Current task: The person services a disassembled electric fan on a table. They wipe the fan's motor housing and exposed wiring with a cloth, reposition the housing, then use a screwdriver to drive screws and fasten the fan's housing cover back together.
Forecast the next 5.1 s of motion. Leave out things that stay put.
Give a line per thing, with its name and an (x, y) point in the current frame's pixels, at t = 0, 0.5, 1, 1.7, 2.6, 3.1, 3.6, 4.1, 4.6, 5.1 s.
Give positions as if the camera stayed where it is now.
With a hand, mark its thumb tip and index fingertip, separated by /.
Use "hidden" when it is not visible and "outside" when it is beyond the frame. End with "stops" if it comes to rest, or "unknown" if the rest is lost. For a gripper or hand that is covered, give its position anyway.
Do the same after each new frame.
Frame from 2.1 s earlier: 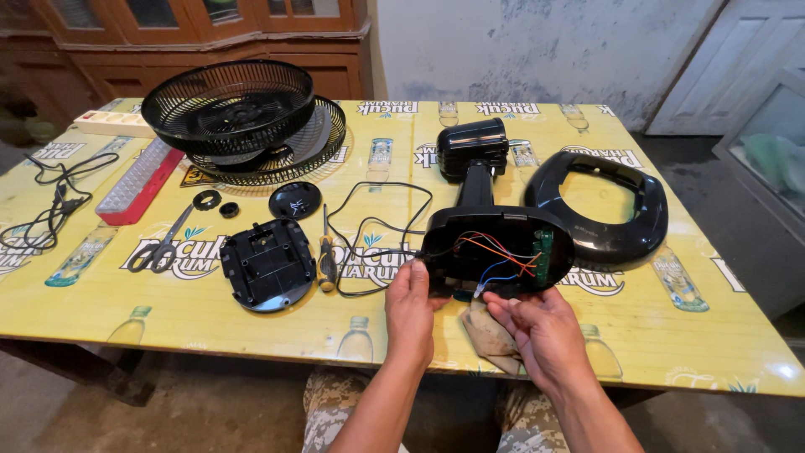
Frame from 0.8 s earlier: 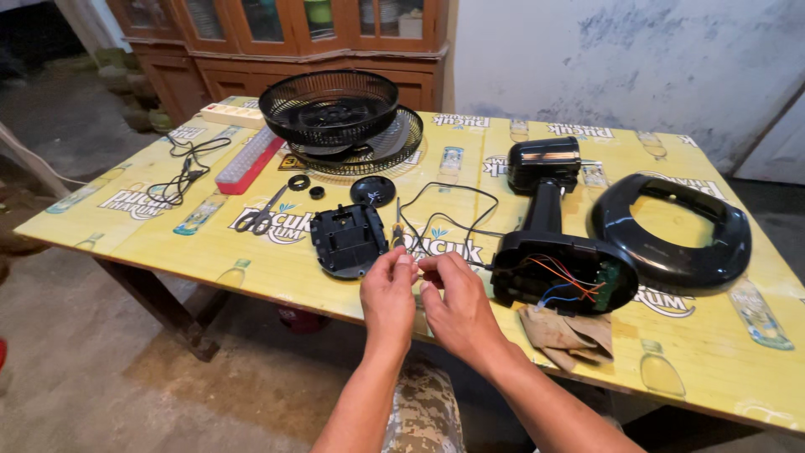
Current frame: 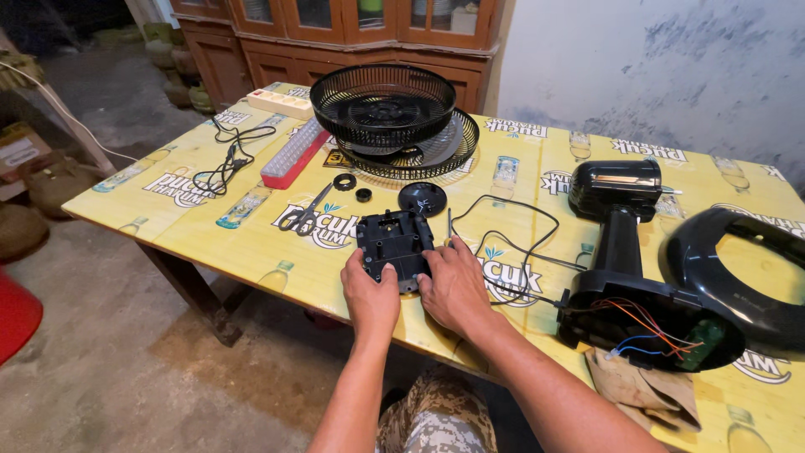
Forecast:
black fan body with motor and wired base: (629, 271) (629, 271) (629, 271) (629, 271) (629, 271) (629, 271) (629, 271) (629, 271) (612, 276) (630, 258)
black plastic base cover plate: (395, 245) (404, 236) (440, 240) (471, 266) (552, 371) (613, 416) (663, 424) (656, 407) (685, 387) (711, 371)
left hand: (387, 266)/(357, 250) (374, 254)/(355, 244) (425, 257)/(385, 239) (467, 278)/(408, 232) (490, 320)/(497, 292) (543, 363)/(550, 329) (525, 332)/(529, 336) (519, 334)/(519, 332) (538, 330)/(528, 309) (547, 324)/(542, 297)
right hand: (422, 278)/(427, 253) (442, 267)/(445, 241) (480, 286)/(493, 259) (511, 339)/(509, 315) (605, 362)/(597, 333) (648, 421)/(652, 385) (717, 435)/(714, 388) (712, 418)/(713, 373) (758, 397)/(734, 349) (804, 388)/(762, 337)

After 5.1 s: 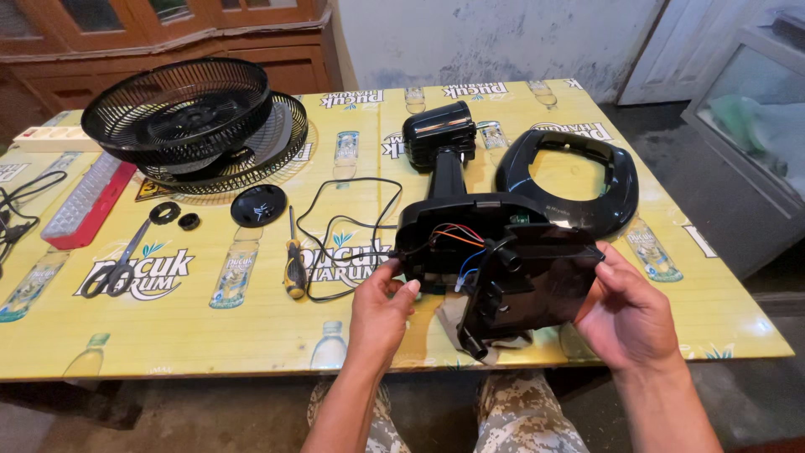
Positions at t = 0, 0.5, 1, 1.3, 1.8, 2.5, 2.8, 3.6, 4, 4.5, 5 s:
black fan body with motor and wired base: (459, 201) (477, 150) (454, 113) (483, 118) (476, 138) (469, 145) (477, 141) (458, 111) (458, 115) (439, 101) (436, 106)
black plastic base cover plate: (531, 283) (613, 167) (578, 128) (624, 92) (671, 210) (674, 242) (595, 257) (513, 185) (501, 193) (497, 174) (502, 170)
left hand: (418, 283)/(410, 259) (414, 211)/(423, 191) (436, 192)/(429, 159) (467, 202)/(421, 163) (465, 192)/(414, 182) (451, 199)/(412, 188) (433, 200)/(418, 175) (399, 207)/(416, 177) (397, 214)/(414, 189) (406, 210)/(422, 182) (412, 207)/(431, 181)
right hand: (602, 267)/(572, 235) (661, 190)/(640, 166) (664, 135)/(655, 101) (665, 131)/(647, 120) (613, 186)/(572, 174) (617, 186)/(575, 177) (630, 179)/(601, 150) (576, 176)/(590, 115) (563, 186)/(577, 129) (555, 167)/(574, 111) (552, 166)/(584, 117)

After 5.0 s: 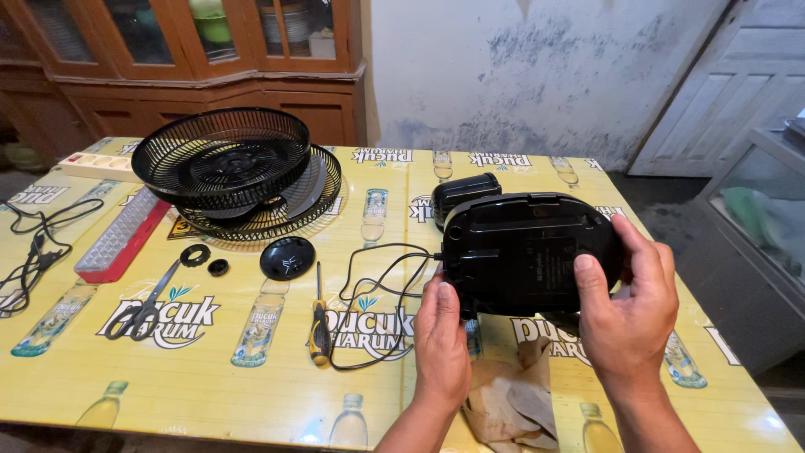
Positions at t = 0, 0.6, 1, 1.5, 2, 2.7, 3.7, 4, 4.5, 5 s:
black fan body with motor and wired base: (478, 195) (479, 194) (482, 194) (480, 191) (485, 190) (515, 257) (508, 249) (503, 255) (515, 174) (509, 177)
black plastic base cover plate: (533, 258) (523, 258) (521, 259) (513, 253) (513, 251) (532, 204) (528, 199) (519, 208) (506, 229) (505, 231)
left hand: (443, 284)/(462, 257) (443, 285)/(452, 259) (437, 286)/(452, 264) (435, 278)/(448, 261) (439, 265)/(457, 260) (496, 247)/(478, 212) (454, 222)/(475, 217) (467, 229)/(465, 221) (453, 249)/(455, 237) (451, 263)/(432, 240)
right hand: (583, 260)/(617, 219) (579, 257)/(608, 218) (584, 262)/(592, 213) (574, 256)/(587, 212) (562, 262)/(567, 226) (549, 235)/(567, 214) (544, 228)/(559, 208) (528, 252)/(554, 225) (514, 276)/(532, 248) (543, 255)/(542, 242)

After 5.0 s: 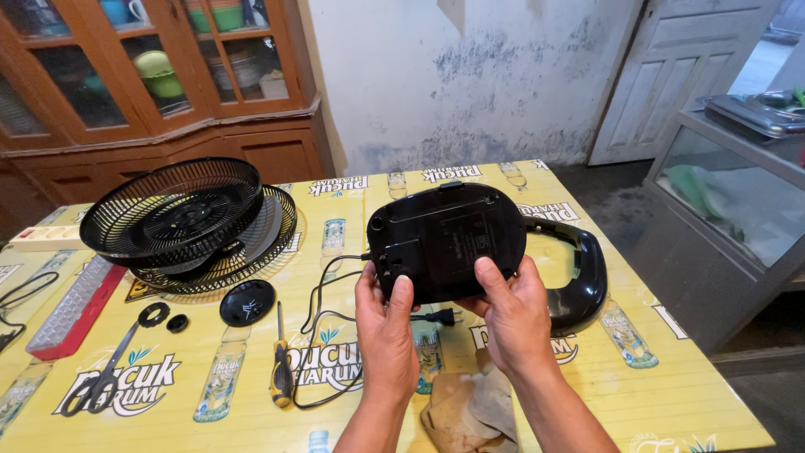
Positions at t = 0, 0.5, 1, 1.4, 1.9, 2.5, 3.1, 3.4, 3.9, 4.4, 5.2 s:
black fan body with motor and wired base: (443, 191) (428, 164) (426, 176) (428, 189) (421, 210) (417, 213) (436, 194) (439, 184) (385, 217) stops
black plastic base cover plate: (448, 243) (433, 217) (434, 229) (432, 242) (437, 269) (443, 273) (453, 245) (456, 235) (464, 226) (460, 241) (441, 259)
left hand: (400, 281)/(382, 261) (415, 244)/(402, 232) (422, 263)/(408, 252) (438, 273)/(419, 251) (446, 299)/(429, 274) (432, 297)/(409, 279) (433, 275)/(411, 267) (436, 266)/(413, 259) (437, 260)/(412, 251) (431, 276)/(409, 262) (430, 285)/(425, 275)
right hand: (485, 260)/(486, 247) (462, 278)/(471, 242) (496, 257)/(488, 261) (504, 264)/(505, 243) (460, 243)/(466, 204) (479, 246)/(477, 212) (429, 335)/(420, 332) (366, 348)/(359, 342) (294, 345)/(291, 341) (304, 353)/(296, 346) (276, 313)/(272, 304)

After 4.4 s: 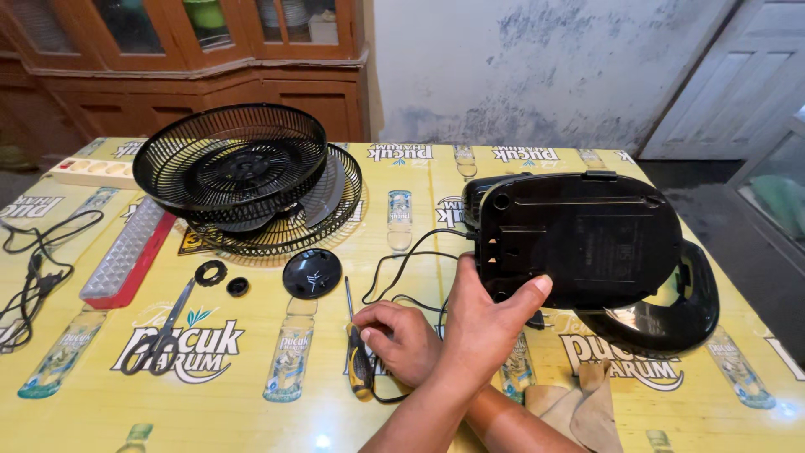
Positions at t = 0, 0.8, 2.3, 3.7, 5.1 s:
black fan body with motor and wired base: (488, 201) (490, 205) (487, 203) (480, 199) (525, 202)
black plastic base cover plate: (579, 244) (557, 263) (550, 260) (574, 238) (571, 267)
left hand: (542, 281)/(504, 258) (547, 293)/(524, 275) (541, 291)/(513, 267) (537, 272)/(504, 251) (552, 304)/(502, 284)
right hand: (367, 336)/(357, 326) (331, 287)/(327, 276) (332, 286)/(327, 287) (346, 298)/(348, 294) (644, 221)/(648, 217)

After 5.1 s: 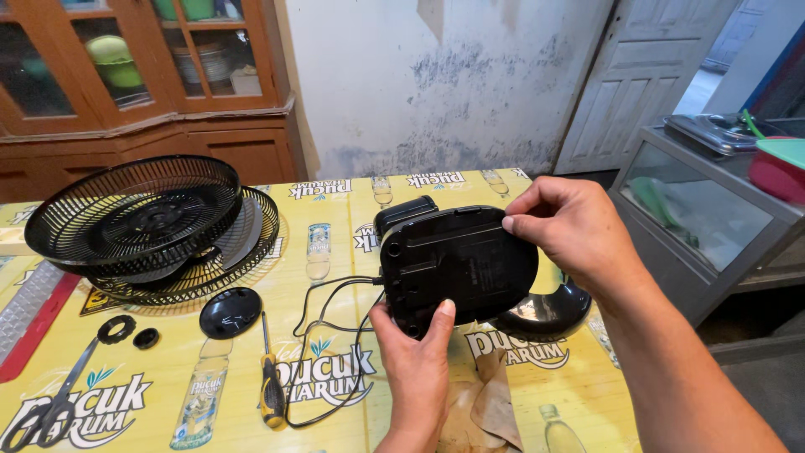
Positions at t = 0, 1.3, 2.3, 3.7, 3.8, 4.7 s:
black fan body with motor and wired base: (415, 218) (424, 192) (428, 194) (409, 175) (408, 176) (393, 179)
black plastic base cover plate: (460, 269) (440, 246) (439, 246) (423, 225) (422, 227) (402, 228)
yellow and black screwdriver: (270, 381) (270, 381) (270, 381) (271, 366) (270, 366) (526, 314)
left hand: (446, 304)/(408, 294) (441, 281)/(432, 288) (439, 278)/(433, 297) (415, 258)/(414, 269) (413, 258)/(414, 269) (396, 259)/(396, 263)
right hand: (508, 222)/(511, 219) (502, 322)/(508, 311) (488, 323)/(491, 318) (280, 438)/(262, 397) (271, 440)/(261, 401) (568, 319)/(571, 312)

